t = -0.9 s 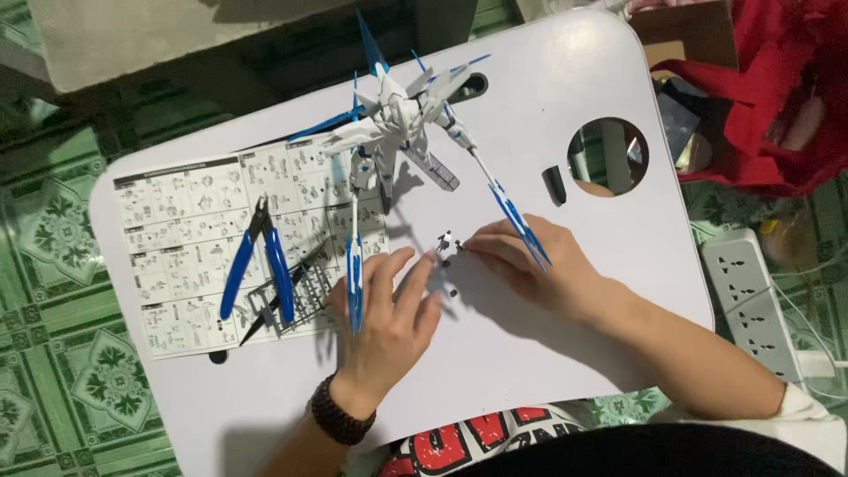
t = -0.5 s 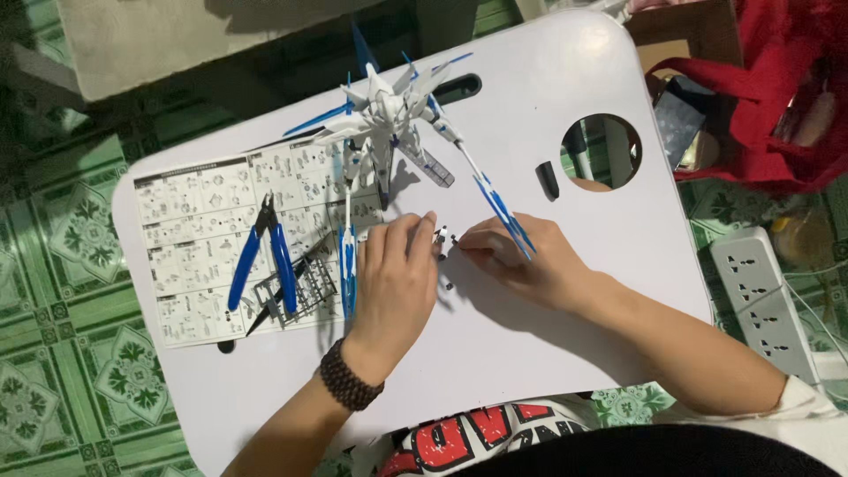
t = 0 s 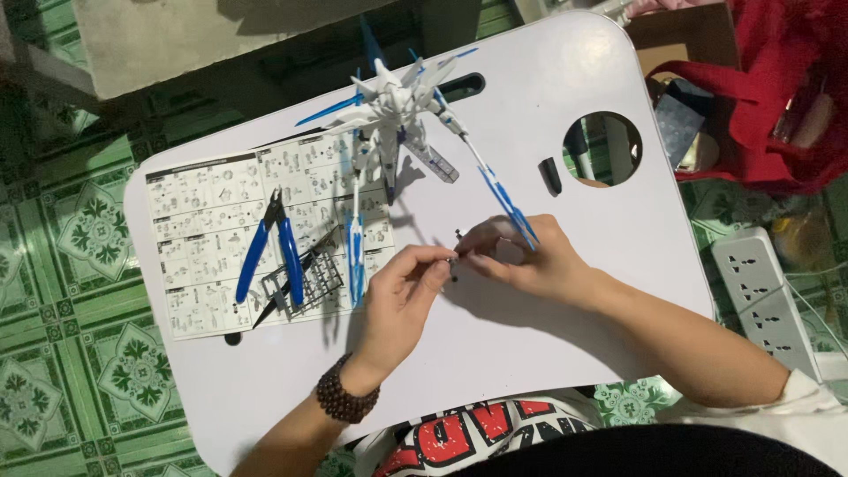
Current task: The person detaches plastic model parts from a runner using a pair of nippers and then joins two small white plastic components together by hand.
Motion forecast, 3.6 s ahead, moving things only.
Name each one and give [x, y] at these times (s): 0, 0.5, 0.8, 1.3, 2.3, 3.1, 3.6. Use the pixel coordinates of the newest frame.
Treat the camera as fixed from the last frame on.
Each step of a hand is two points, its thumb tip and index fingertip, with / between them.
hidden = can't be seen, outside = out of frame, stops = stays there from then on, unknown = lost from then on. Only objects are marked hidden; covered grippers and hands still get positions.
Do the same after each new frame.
small white and black plastic model piece: [453, 257] [450, 266] [449, 264] [445, 261] [440, 245] [440, 238] [448, 243]
left hand: [443, 262]/[452, 254] [439, 265]/[447, 259] [438, 264]/[447, 260] [434, 262]/[443, 256] [423, 255]/[429, 245] [419, 255]/[430, 241] [381, 364]/[387, 335]
right hand: [468, 256]/[460, 241] [470, 267]/[459, 231] [465, 266]/[456, 235] [460, 269]/[456, 242] [457, 243]/[445, 238] [466, 248]/[447, 233] [493, 220]/[501, 219]

